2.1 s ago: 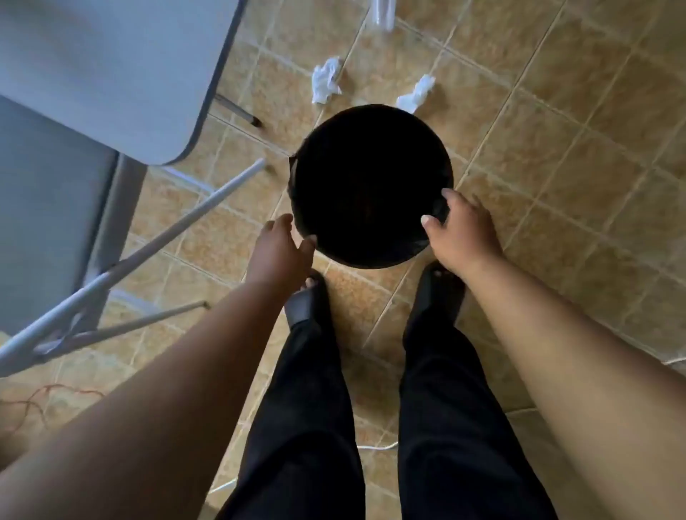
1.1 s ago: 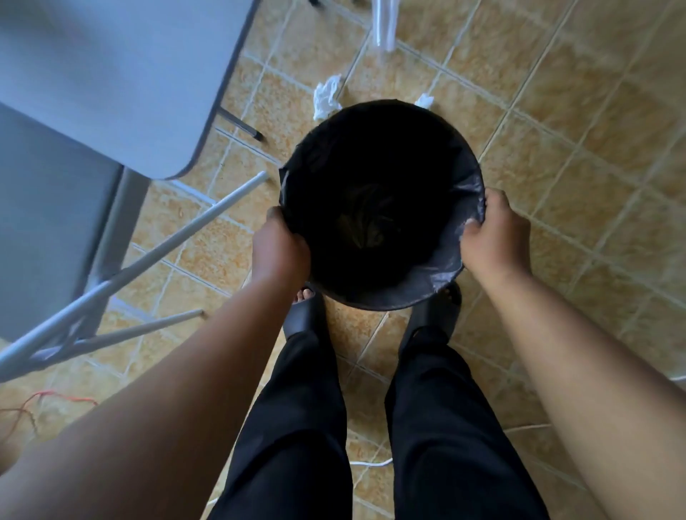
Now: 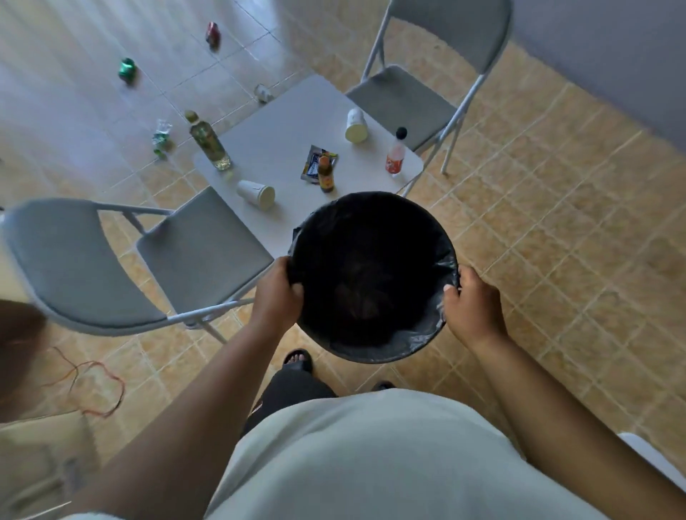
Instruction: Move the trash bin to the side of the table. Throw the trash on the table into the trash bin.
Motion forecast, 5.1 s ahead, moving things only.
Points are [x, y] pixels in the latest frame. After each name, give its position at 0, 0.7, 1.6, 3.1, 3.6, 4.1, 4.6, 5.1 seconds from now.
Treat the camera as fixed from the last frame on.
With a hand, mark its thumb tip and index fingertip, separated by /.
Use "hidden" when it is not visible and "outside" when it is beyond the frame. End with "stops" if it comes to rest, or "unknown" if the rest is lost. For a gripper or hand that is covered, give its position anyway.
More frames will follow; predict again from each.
trash bin with black liner: [373, 277] [310, 212] [307, 190] [304, 194] [305, 193] [304, 191] stops
small brown bottle with yellow label: [326, 174] [326, 174] hidden hidden [287, 99] [318, 223] [312, 218] [309, 220]
left hand: [291, 285]/[296, 264] [249, 241]/[247, 229] [293, 244]/[282, 242] [295, 215]/[258, 223] [296, 218]/[259, 223] [294, 216]/[260, 224] [280, 206]/[248, 212] [279, 204]/[241, 203]
right hand: [452, 285]/[449, 274] [375, 192]/[371, 187] [333, 138]/[324, 142] [330, 154]/[321, 159] [300, 62]/[295, 45] [306, 200]/[297, 200] [294, 195]/[291, 196] [244, 148]/[236, 147]

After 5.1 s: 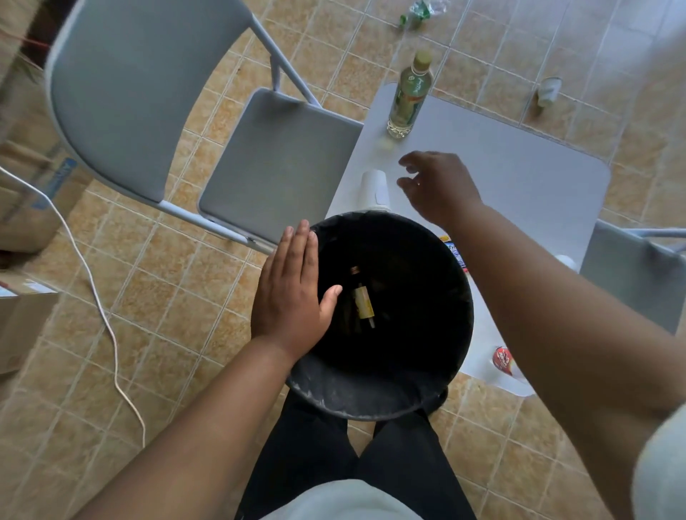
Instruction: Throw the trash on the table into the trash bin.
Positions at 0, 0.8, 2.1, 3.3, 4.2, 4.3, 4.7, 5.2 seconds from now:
white paper cup: [374, 191] [372, 202] [367, 294] [351, 310] stops
green-label bottle with yellow cap: [409, 97] [409, 97] [409, 97] [409, 97] [401, 111] [402, 115] [401, 102] [449, 157]
left hand: [333, 284]/[306, 234] [331, 283]/[304, 235] [320, 275]/[308, 230] stops
right hand: [403, 177]/[401, 161] [378, 195]/[362, 191] [357, 311]/[382, 280] [395, 151]/[407, 139] [429, 96]/[424, 86] [429, 107]/[425, 96] [421, 105]/[427, 81] [524, 140]/[543, 119]

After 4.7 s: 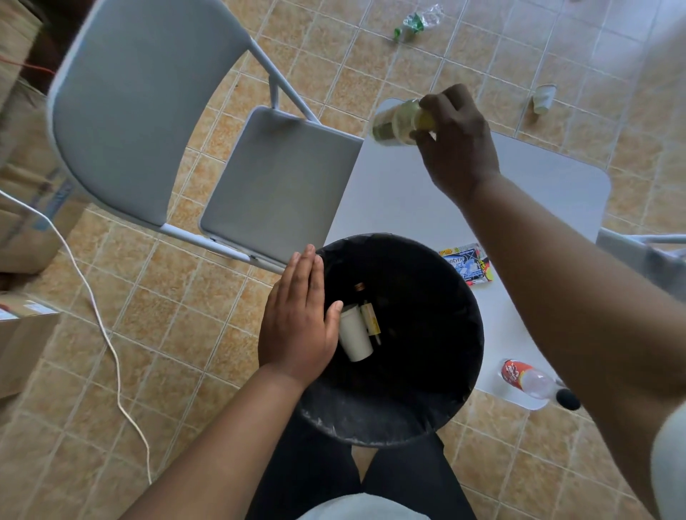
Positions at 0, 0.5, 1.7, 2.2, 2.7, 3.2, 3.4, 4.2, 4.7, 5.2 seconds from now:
trash bin with black liner: [386, 339] [386, 336] [387, 335] [383, 338] [383, 337] [427, 324] stops
green-label bottle with yellow cap: [402, 122] [459, 192] [366, 299] [431, 298] stops
Dentyne gum packet: [466, 264] [466, 264] [466, 264] [466, 264] [466, 264] [466, 264] [466, 264] [482, 255] [510, 248] [551, 237]
left hand: [334, 300]/[312, 258] [329, 302]/[312, 258] [328, 303]/[314, 257] [327, 303]/[314, 257] [332, 302]/[315, 257] [378, 301]/[364, 247] [382, 300]/[363, 247] [381, 295]/[361, 246] stops
right hand: [424, 128]/[429, 104] [539, 180]/[556, 156] [383, 306]/[374, 278] [475, 316]/[485, 286] [479, 334]/[476, 288] [528, 319]/[528, 279] [520, 311]/[528, 280] [498, 272]/[486, 249] [486, 281]/[483, 270] [579, 261]/[578, 259]

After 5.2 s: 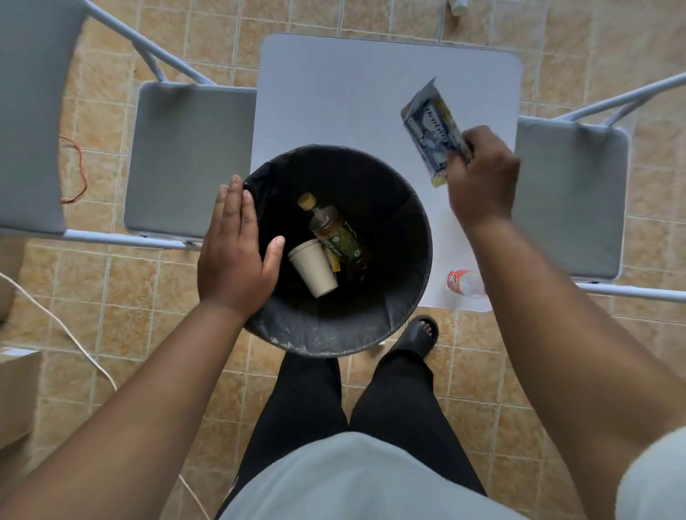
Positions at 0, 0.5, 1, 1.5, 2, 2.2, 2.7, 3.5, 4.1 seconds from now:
Dentyne gum packet: [434, 131] [330, 245] [338, 264] stops
red-label bottle with black cap: [466, 282] [466, 282] [466, 282] [466, 282] [477, 264] [497, 209] [378, 220] [355, 237] [355, 237]
right hand: [462, 147]/[464, 146] [353, 255]/[350, 236] [360, 259]/[358, 237] [482, 286]/[487, 264] [494, 268]/[501, 249] [528, 216]/[546, 200] [409, 226]/[424, 200] [364, 240]/[370, 201] [461, 178]/[458, 168]

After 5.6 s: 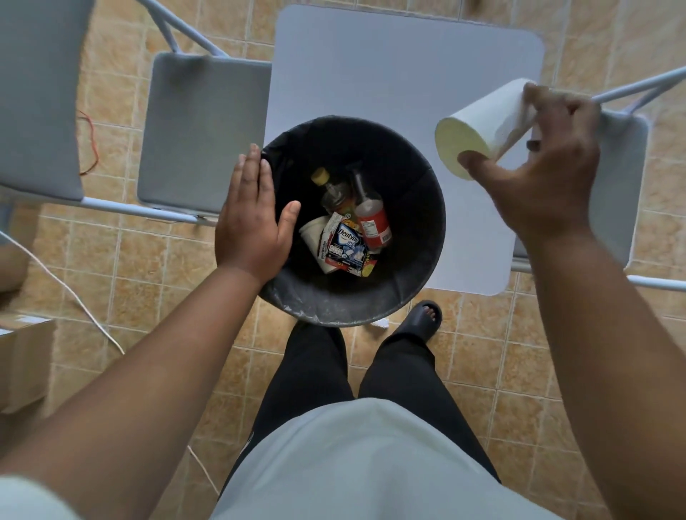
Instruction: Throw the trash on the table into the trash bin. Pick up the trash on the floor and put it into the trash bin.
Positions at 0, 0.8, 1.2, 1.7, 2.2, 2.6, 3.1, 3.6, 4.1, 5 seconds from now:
trash bin with black liner: [348, 220] [354, 217] [352, 218] [349, 218] [348, 218] [351, 245] [348, 419] [293, 444] [281, 406] [383, 397]
white paper cup: [488, 127] [323, 235] [386, 375] stops
left hand: [291, 198]/[260, 159] [288, 197]/[260, 159] [290, 197]/[259, 160] [287, 203]/[258, 161] [256, 214]/[258, 157] [243, 227]/[257, 182] [274, 380]/[309, 354] [272, 394]/[307, 384] [275, 368]/[298, 363] [382, 361]/[400, 364]
right hand: [467, 150]/[528, 93] [321, 263]/[309, 197] [394, 222]/[412, 182] [414, 221]/[438, 175] [431, 226]/[444, 181] [440, 294]/[452, 253] outside/[439, 500] outside [288, 472]/[310, 468] [381, 449]/[397, 446]

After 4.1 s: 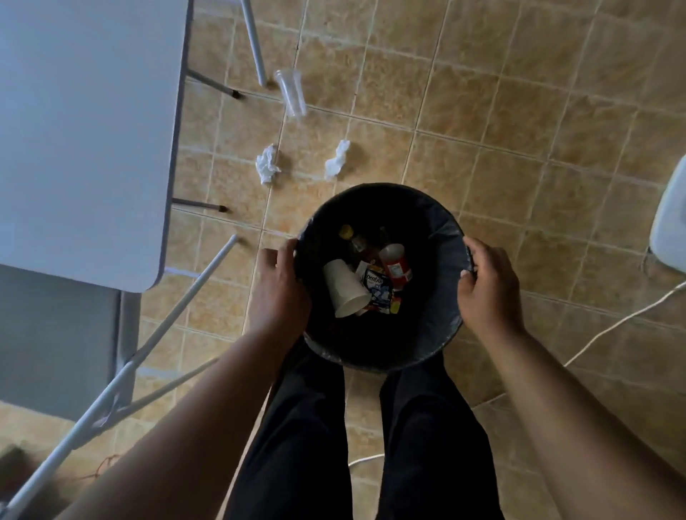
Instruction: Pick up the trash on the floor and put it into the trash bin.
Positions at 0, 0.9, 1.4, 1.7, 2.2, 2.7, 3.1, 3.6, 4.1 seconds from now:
trash bin with black liner: [384, 277] [426, 144] [424, 109] [425, 110] [424, 112] [423, 113] stops
twisted white tissue: [337, 159] [337, 159] [337, 159] [337, 159] [337, 159] [337, 159] [337, 159] [337, 159] [326, 176]
left hand: [299, 275]/[295, 240] [362, 135]/[367, 109] [362, 93]/[368, 65] [370, 95]/[371, 66] [387, 111]/[371, 67] [384, 109]/[369, 67] [377, 99]/[363, 66] [280, 116]/[262, 98] [278, 163]/[260, 144]
right hand: [470, 271]/[470, 236] [492, 144]/[489, 117] [490, 107]/[493, 80] [480, 107]/[494, 77] [456, 113]/[483, 77] [454, 118]/[479, 84] [453, 112]/[477, 77] [334, 130]/[334, 103] [321, 161]/[321, 146]

